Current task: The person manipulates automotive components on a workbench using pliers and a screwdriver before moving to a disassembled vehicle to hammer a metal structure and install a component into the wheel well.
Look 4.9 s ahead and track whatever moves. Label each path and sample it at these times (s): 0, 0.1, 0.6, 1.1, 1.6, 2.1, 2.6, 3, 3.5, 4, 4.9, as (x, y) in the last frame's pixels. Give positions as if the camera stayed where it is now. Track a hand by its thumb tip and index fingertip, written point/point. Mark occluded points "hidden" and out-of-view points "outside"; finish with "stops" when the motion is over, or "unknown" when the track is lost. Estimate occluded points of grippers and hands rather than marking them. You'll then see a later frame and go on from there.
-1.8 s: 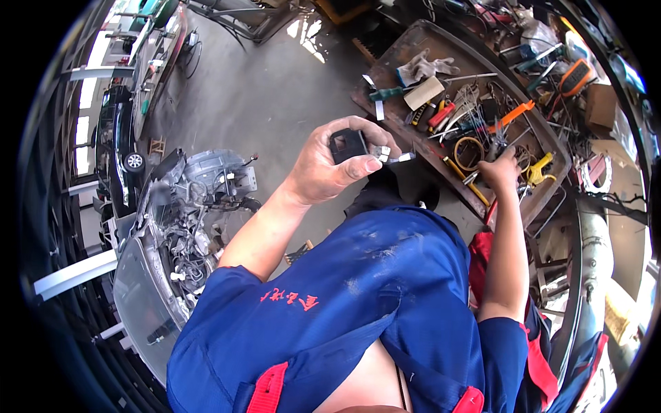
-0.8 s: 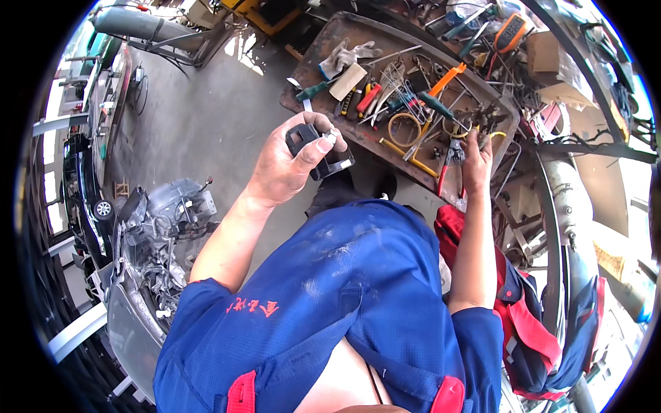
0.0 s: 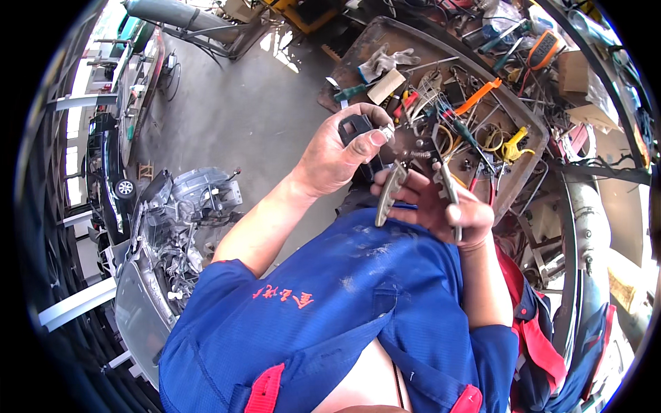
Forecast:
black metal bracket: (362, 139) (360, 140) (355, 146) (350, 152) (356, 149) (356, 150) (353, 156) (353, 159) (357, 161) (357, 158) (352, 163)
metal locking pliers: (416, 170) (413, 168) (410, 171) (406, 172) (409, 173) (408, 174) (405, 180) (403, 185) stops
small white plastic clip: (386, 132) (385, 132) (390, 155) (384, 160) (388, 161) (389, 161) (386, 169) (384, 182) (383, 187) (384, 182) (377, 179)
left hand: (386, 136)/(388, 125) (383, 136)/(384, 126) (386, 166)/(386, 141) (381, 175)/(376, 147) (386, 178)/(377, 148) (388, 176)/(381, 146) (383, 181)/(369, 154) (377, 195)/(372, 171) (373, 195)/(371, 174) (374, 187)/(375, 165) (368, 182)/(373, 167)
right hand: (458, 216)/(398, 155) (444, 234)/(391, 166) (436, 211)/(418, 137) (442, 211)/(418, 143) (441, 212)/(416, 147) (441, 214)/(418, 147) (438, 212)/(414, 150) (439, 202)/(411, 157) stops

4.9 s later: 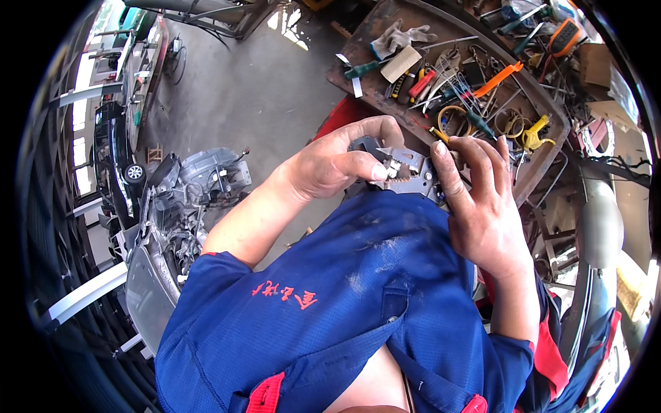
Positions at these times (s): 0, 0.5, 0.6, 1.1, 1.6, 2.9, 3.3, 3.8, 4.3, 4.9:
black metal bracket: (365, 150) (361, 151) (361, 152) (357, 154) (357, 150) (368, 146) (372, 146) (373, 146) (373, 149) (379, 155)
metal locking pliers: (419, 174) (421, 179) (420, 179) (415, 181) (415, 179) (425, 175) (429, 177) (429, 177) (430, 181) (431, 190)
small white plastic clip: (393, 168) (388, 172) (391, 172) (391, 176) (390, 173) (402, 169) (404, 171) (406, 171) (405, 174) (411, 184)
left hand: (382, 172)/(389, 154) (376, 176)/(380, 158) (380, 176)/(384, 159) (377, 169)/(378, 160) (382, 171)/(380, 160) (395, 166)/(392, 155) (397, 169)/(394, 153) (401, 169)/(398, 153) (400, 172)/(398, 154) (405, 181)/(401, 161)
right hand: (458, 193)/(430, 145) (458, 200)/(431, 151) (458, 199)/(432, 150) (453, 200)/(427, 151) (450, 198)/(428, 143) (460, 192)/(444, 138) (468, 205)/(466, 135) (469, 203)/(464, 132) (466, 208)/(457, 148) (459, 216)/(455, 159)

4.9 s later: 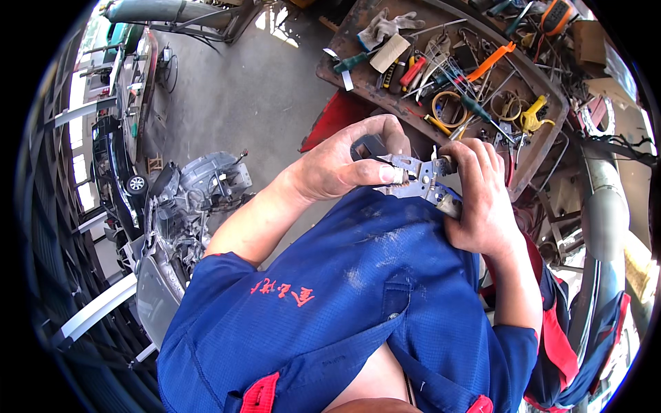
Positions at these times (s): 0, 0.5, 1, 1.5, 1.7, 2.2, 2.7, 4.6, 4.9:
black metal bracket: (368, 149) (369, 158) (366, 165) (364, 164) (364, 164) (365, 166) (368, 158) (394, 158) (407, 154)
metal locking pliers: (427, 181) (423, 190) (421, 197) (420, 196) (420, 196) (419, 199) (422, 185) (494, 114) (494, 114)
small white plastic clip: (404, 177) (397, 187) (393, 196) (389, 196) (390, 196) (389, 198) (394, 184) (408, 154) (412, 148)
left hand: (396, 174)/(392, 154) (393, 189)/(390, 166) (387, 203)/(385, 173) (382, 207)/(381, 172) (381, 209)/(381, 173) (381, 210)/(383, 175) (387, 193)/(389, 168) (407, 174)/(416, 114) (417, 167)/(420, 104)
right hand: (458, 206)/(449, 148) (452, 208)/(442, 157) (451, 210)/(440, 161) (449, 210)/(435, 161) (449, 210)/(436, 163) (449, 211)/(436, 164) (454, 205)/(439, 151) (417, 167)/(408, 133) (418, 159)/(414, 123)

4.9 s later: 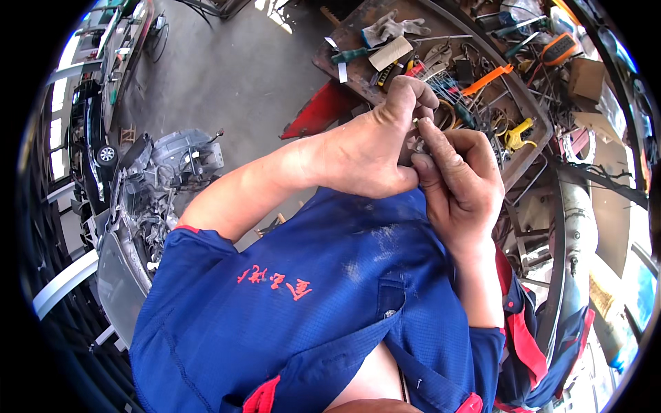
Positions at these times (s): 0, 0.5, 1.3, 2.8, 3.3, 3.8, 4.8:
black metal bracket: (409, 151) (364, 99) (376, 102) (408, 164) (410, 159) (412, 160) (216, 74)
small white plastic clip: (417, 146) (431, 141) (433, 157) (415, 164) (418, 150) (427, 121) outside
left hand: (413, 165)/(428, 106) (424, 147)/(445, 92) (429, 160)/(450, 105) (408, 182)/(437, 137) (406, 148)/(400, 151) (414, 120)/(417, 107) outside
right hand: (419, 157)/(425, 123) (426, 154)/(440, 117) (430, 168)/(445, 154) (415, 168)/(432, 172) (417, 165)/(432, 161) (426, 134)/(431, 141) (399, 146)/(384, 119)

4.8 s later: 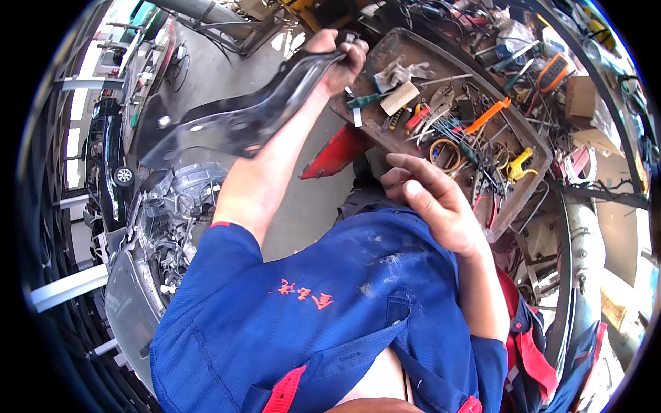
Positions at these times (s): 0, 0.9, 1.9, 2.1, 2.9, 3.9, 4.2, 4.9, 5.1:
black metal bracket: (248, 116) (302, 215) (298, 208) (301, 218) (292, 211) (305, 237) (304, 243) (296, 246) (294, 248)
metal locking pliers: (492, 160) (492, 160) (505, 159) (501, 162) stops
green-handled screwdriver: (471, 156) (471, 156) (471, 156) (473, 156) (466, 210) (442, 211) (435, 222) (422, 221) (421, 223)
small white plastic clip: (349, 38) (377, 167) (380, 161) (391, 166) (405, 149) (421, 144) (422, 157) (419, 162) (417, 165)
left hand: (339, 29)/(352, 39) (371, 146)/(387, 159) (375, 141)/(390, 153) (385, 145)/(397, 161) (394, 127)/(414, 144) (420, 129)/(425, 138) (423, 130)/(429, 152) (417, 134)/(427, 158) (417, 138)/(426, 161)
right hand: (407, 185)/(394, 162) (482, 212)/(486, 208) (508, 184)/(516, 177) (473, 169)/(479, 153) (503, 245)/(515, 210) (475, 251)/(485, 221) (452, 261)/(460, 219) (435, 250)/(445, 217) (435, 252)/(441, 218)

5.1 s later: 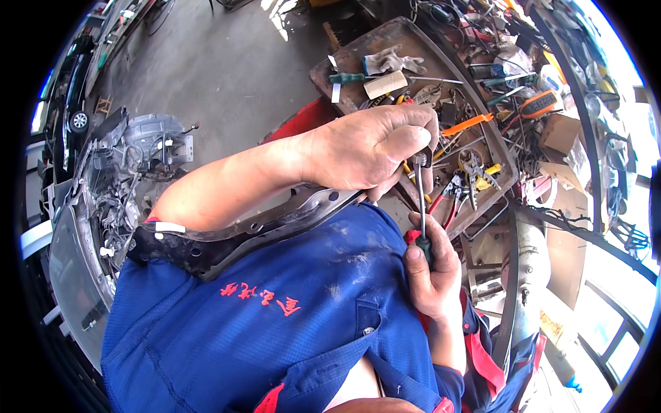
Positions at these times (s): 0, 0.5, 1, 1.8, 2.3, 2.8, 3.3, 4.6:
black metal bracket: (263, 227) (287, 209) (292, 198) (289, 184) (290, 191) (285, 197) (279, 194) (278, 196)
green-handled screwdriver: (423, 222) (430, 214) (432, 213) (431, 210) (432, 215) (422, 219) (419, 215) (415, 222)
small white plastic clip: (418, 159) (421, 143) (428, 142) (426, 148) (430, 158) (424, 163) (421, 158) (420, 171)
left hand: (426, 132)/(427, 157) (422, 115)/(431, 137) (427, 116)/(436, 139) (440, 125)/(436, 149) (444, 132)/(439, 156) (440, 137)/(431, 160) (436, 133)/(430, 156) (439, 145)/(428, 166)
right hand: (408, 248)/(417, 214) (422, 244)/(435, 217) (427, 239)/(440, 218) (424, 229)/(438, 212) (427, 235)/(428, 224) (432, 238)/(411, 234) (422, 231)/(416, 225) (428, 240)/(404, 251)

